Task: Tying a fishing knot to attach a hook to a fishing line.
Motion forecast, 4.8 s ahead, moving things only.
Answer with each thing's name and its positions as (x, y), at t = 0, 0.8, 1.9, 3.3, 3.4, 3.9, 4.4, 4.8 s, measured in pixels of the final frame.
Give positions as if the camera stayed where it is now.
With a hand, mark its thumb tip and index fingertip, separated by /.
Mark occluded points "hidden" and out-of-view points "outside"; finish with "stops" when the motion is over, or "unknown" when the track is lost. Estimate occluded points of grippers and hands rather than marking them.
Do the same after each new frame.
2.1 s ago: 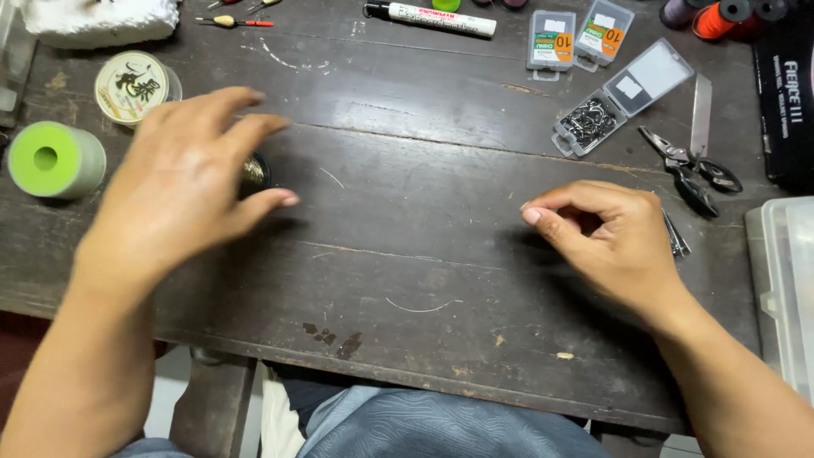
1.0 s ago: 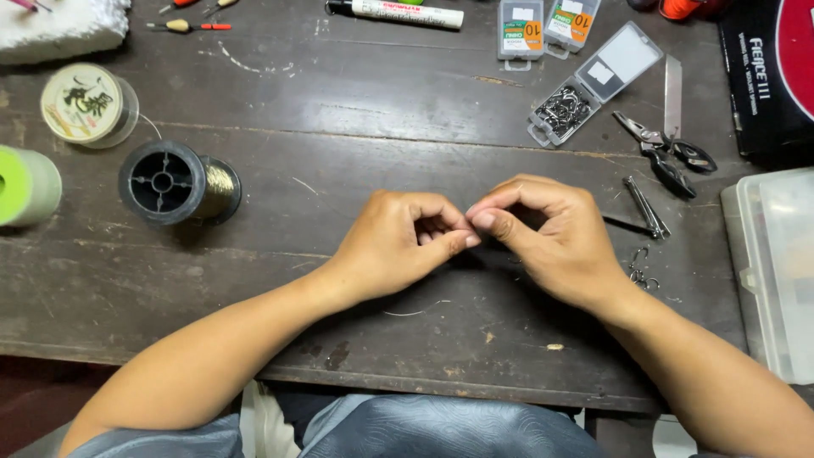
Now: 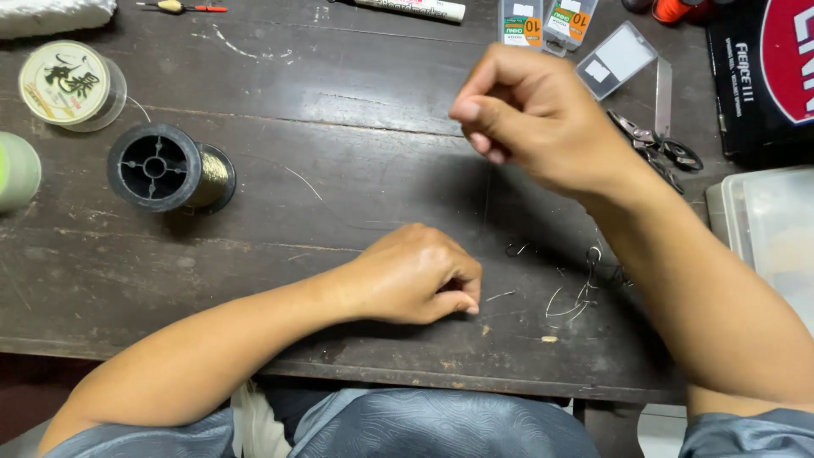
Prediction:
thin clear fishing line: (490, 299) (490, 232) (425, 314) stops
left hand: (475, 307)/(463, 308) (467, 292)/(454, 294) (460, 199)/(462, 201) (464, 200)/(465, 196) (464, 201)/(465, 195) (464, 201)/(466, 203) (447, 178)/(432, 171) (452, 184)/(456, 175)
right hand: (455, 104)/(469, 114) (526, 42)/(538, 52) (570, 125)/(562, 119) (581, 96)/(583, 98) (581, 92)/(584, 92) (590, 103)/(584, 92) (607, 82)/(618, 60) (473, 184)/(501, 171)

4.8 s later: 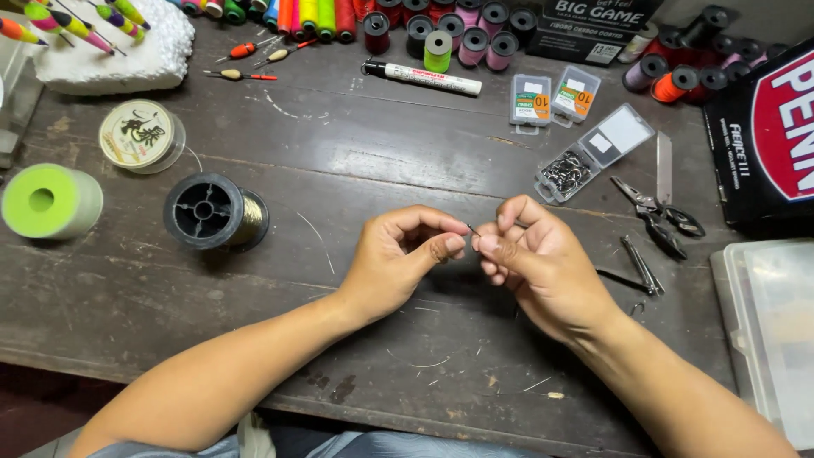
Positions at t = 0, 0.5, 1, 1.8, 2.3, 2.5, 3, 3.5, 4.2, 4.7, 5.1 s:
small dark metal fishing hook: (474, 234) (468, 252) (469, 272) (458, 238) (467, 249) (466, 250) (470, 248) (465, 248) (460, 242) (468, 247) (474, 267)
left hand: (461, 241)/(464, 233) (467, 241)/(468, 233) (474, 255)/(472, 252) (456, 237)/(459, 227) (460, 248)/(447, 234) (460, 248)/(447, 234) (464, 251)/(449, 230) (462, 253)/(457, 207) (454, 230)/(453, 224) (468, 256)/(476, 226) (473, 278)/(483, 232)
right hand: (480, 242)/(506, 232) (478, 229)/(466, 235) (563, 181)/(547, 183) (477, 250)/(493, 236) (474, 257)/(502, 245) (475, 259)/(503, 247) (471, 257)/(475, 236) (468, 250)/(469, 246) (478, 246)/(480, 238) (680, 172)/(677, 170) (771, 109)/(724, 107)

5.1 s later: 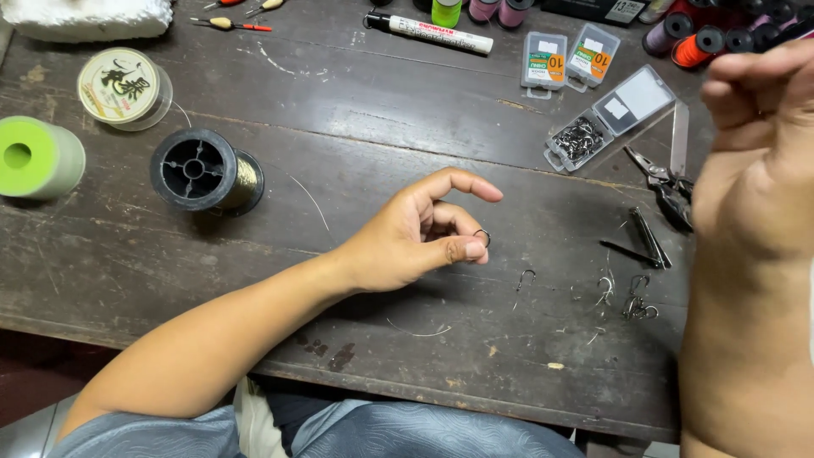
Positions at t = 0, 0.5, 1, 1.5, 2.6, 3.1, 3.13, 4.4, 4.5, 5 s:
small dark metal fishing hook: (483, 237) (473, 217) (475, 223) (492, 224) (544, 195) (530, 209) (529, 210) (491, 230) (492, 227) (490, 234)
thin clear fishing line: (432, 333) (430, 332) (434, 331) (432, 331) (478, 281) (483, 263) stops
left hand: (482, 248)/(494, 201) (473, 228)/(476, 182) (478, 240)/(479, 183) (473, 251)/(482, 200) (478, 268)/(470, 261) (475, 234)/(475, 214) (471, 225)/(474, 211) (478, 231)/(472, 243) (476, 229)/(473, 239) (474, 237)/(471, 248)
right hand: outside/(762, 67) (508, 231)/(492, 186) (484, 239)/(474, 227) (506, 214)/(504, 214) (552, 183)/(557, 183) (544, 198)/(542, 199) (540, 201)/(540, 202) (625, 126)/(622, 139) (634, 126)/(646, 123) (652, 96)/(666, 89)

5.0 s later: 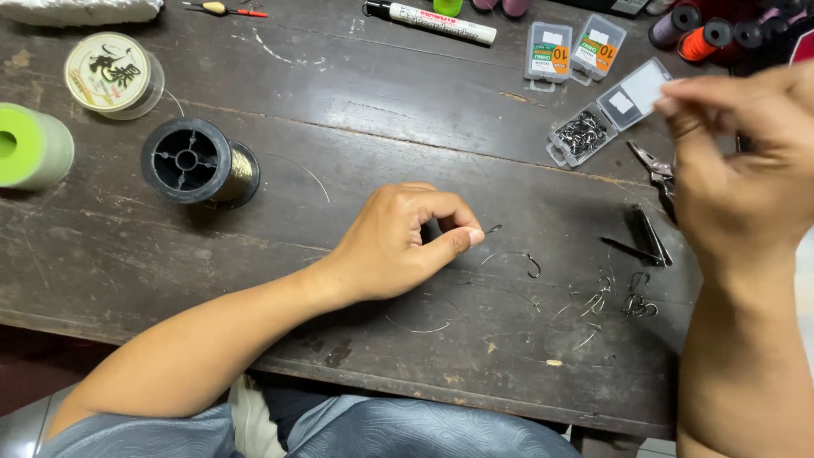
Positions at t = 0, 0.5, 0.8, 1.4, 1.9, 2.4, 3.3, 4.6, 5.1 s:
small dark metal fishing hook: (492, 229) (483, 225) (475, 205) (469, 188) (484, 194) (481, 190) (487, 201) (485, 212) (484, 220)
thin clear fishing line: (490, 258) (486, 259) (486, 262) (482, 263) (480, 269) (475, 272) (475, 236) (480, 260) (479, 258)
left hand: (477, 232)/(473, 243) (468, 227)/(467, 241) (463, 212)/(458, 227) (458, 198)/(459, 208) (470, 202)/(476, 201) (467, 203)/(470, 200) (478, 208)/(481, 203) (472, 215)/(467, 220) (475, 223)/(476, 228)
right hand: (662, 88)/(676, 81) (735, 77)/(758, 37) (601, 135)/(610, 128) (531, 183)/(555, 175) (483, 213)/(507, 208) (483, 213)/(519, 219) (474, 220)/(504, 239) (487, 228)/(479, 182) (489, 217)/(490, 215)

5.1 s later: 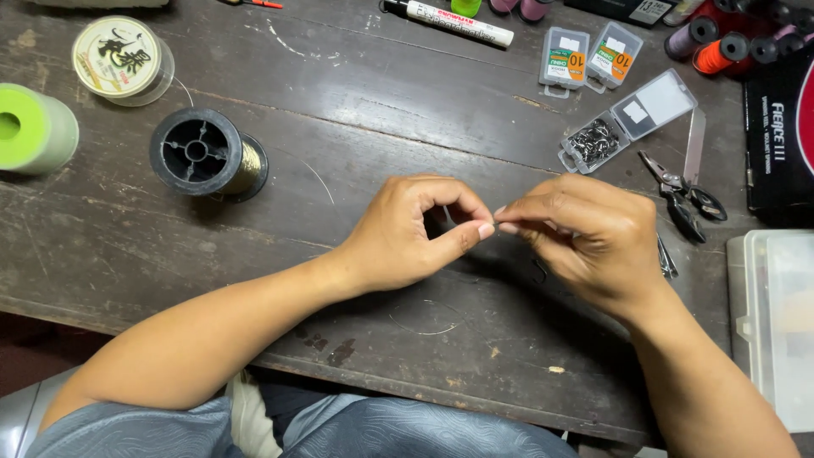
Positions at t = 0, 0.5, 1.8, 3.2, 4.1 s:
small dark metal fishing hook: (496, 223) (489, 225) (498, 214) (497, 187) (502, 198)
thin clear fishing line: (490, 261) (489, 262) (489, 269) (492, 236) (483, 247)
left hand: (487, 225)/(488, 230) (488, 237)/(487, 229) (490, 219)/(490, 219) (473, 185)/(484, 189) (477, 198)/(486, 206)
right hand: (501, 220)/(503, 218) (503, 218)/(496, 217) (515, 210)/(506, 212) (568, 210)/(552, 219) (495, 250)/(487, 255)

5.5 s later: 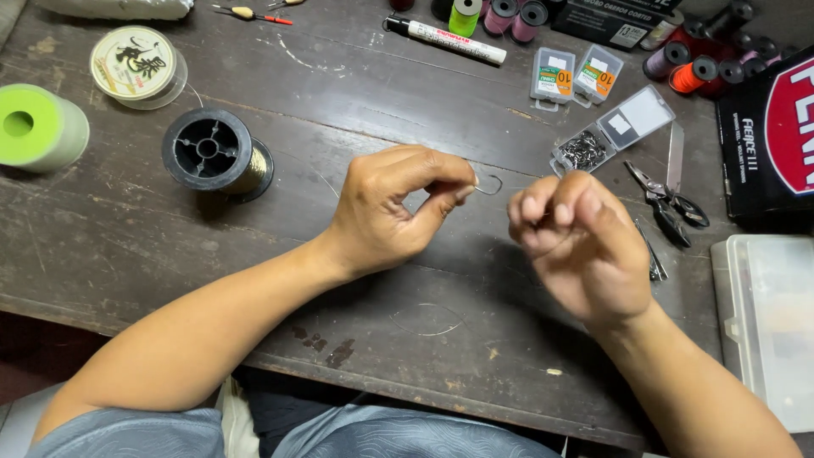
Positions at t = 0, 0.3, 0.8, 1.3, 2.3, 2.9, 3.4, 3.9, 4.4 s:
small dark metal fishing hook: (491, 186) (492, 186) (494, 196) (508, 241) (500, 212) (508, 223) (509, 221) (509, 228) (509, 230)
thin clear fishing line: (478, 186) (477, 184) (485, 202) (499, 241) (491, 250) (491, 227) (496, 234) (492, 229) (500, 232)
left hand: (466, 182)/(475, 186) (468, 181)/(478, 183) (466, 189)/(486, 197) (484, 222)/(498, 240) (472, 206)/(487, 218) (479, 220)/(492, 234) (480, 214)/(492, 228) (479, 220)/(491, 239) (484, 219)/(495, 236)
right hand: (584, 199)/(562, 224) (518, 216)/(502, 221) (526, 231)/(518, 223) (511, 209)/(510, 205) (497, 236)/(497, 232) (490, 228)/(487, 225) (506, 240)/(500, 237) (485, 231)/(484, 228) (523, 237)/(518, 237)

